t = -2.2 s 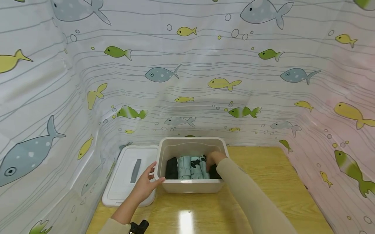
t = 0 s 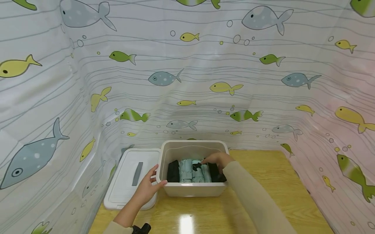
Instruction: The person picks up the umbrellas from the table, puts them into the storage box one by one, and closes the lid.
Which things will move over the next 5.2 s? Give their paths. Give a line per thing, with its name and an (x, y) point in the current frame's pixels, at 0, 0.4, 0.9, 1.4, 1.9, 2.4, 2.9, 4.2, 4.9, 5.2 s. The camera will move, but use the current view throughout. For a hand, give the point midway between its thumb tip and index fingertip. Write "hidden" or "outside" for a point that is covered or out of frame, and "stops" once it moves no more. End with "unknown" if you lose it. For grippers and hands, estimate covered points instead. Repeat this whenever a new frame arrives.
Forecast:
left hand: (158, 173) (158, 173) (158, 173) (158, 173) (158, 173) (158, 173) (158, 173) (143, 173) (131, 170) (132, 168)
right hand: (202, 162) (205, 163) (209, 165) (217, 168) (226, 171) stops

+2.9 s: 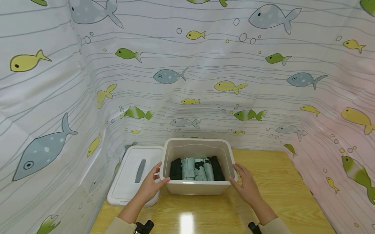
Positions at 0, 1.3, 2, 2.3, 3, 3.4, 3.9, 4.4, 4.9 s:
white box lid with gray handle: (139, 173) (139, 173) (139, 173) (139, 173) (139, 172) (139, 171) (137, 171) (135, 168) (135, 164)
left hand: (161, 170) (147, 170) (135, 167) (136, 165) (141, 169) (139, 170) (136, 169) (133, 165) (134, 163)

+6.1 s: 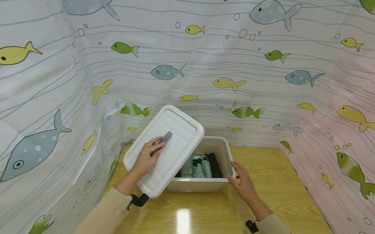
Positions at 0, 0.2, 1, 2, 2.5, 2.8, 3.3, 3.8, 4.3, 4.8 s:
white box lid with gray handle: (163, 148) (170, 148) (189, 156) (193, 154) (193, 154) (192, 154) (195, 154) (197, 155) stops
left hand: (159, 148) (167, 149) (186, 156) (189, 154) (167, 146) (158, 147) (158, 148) (161, 148) (162, 149) (171, 156)

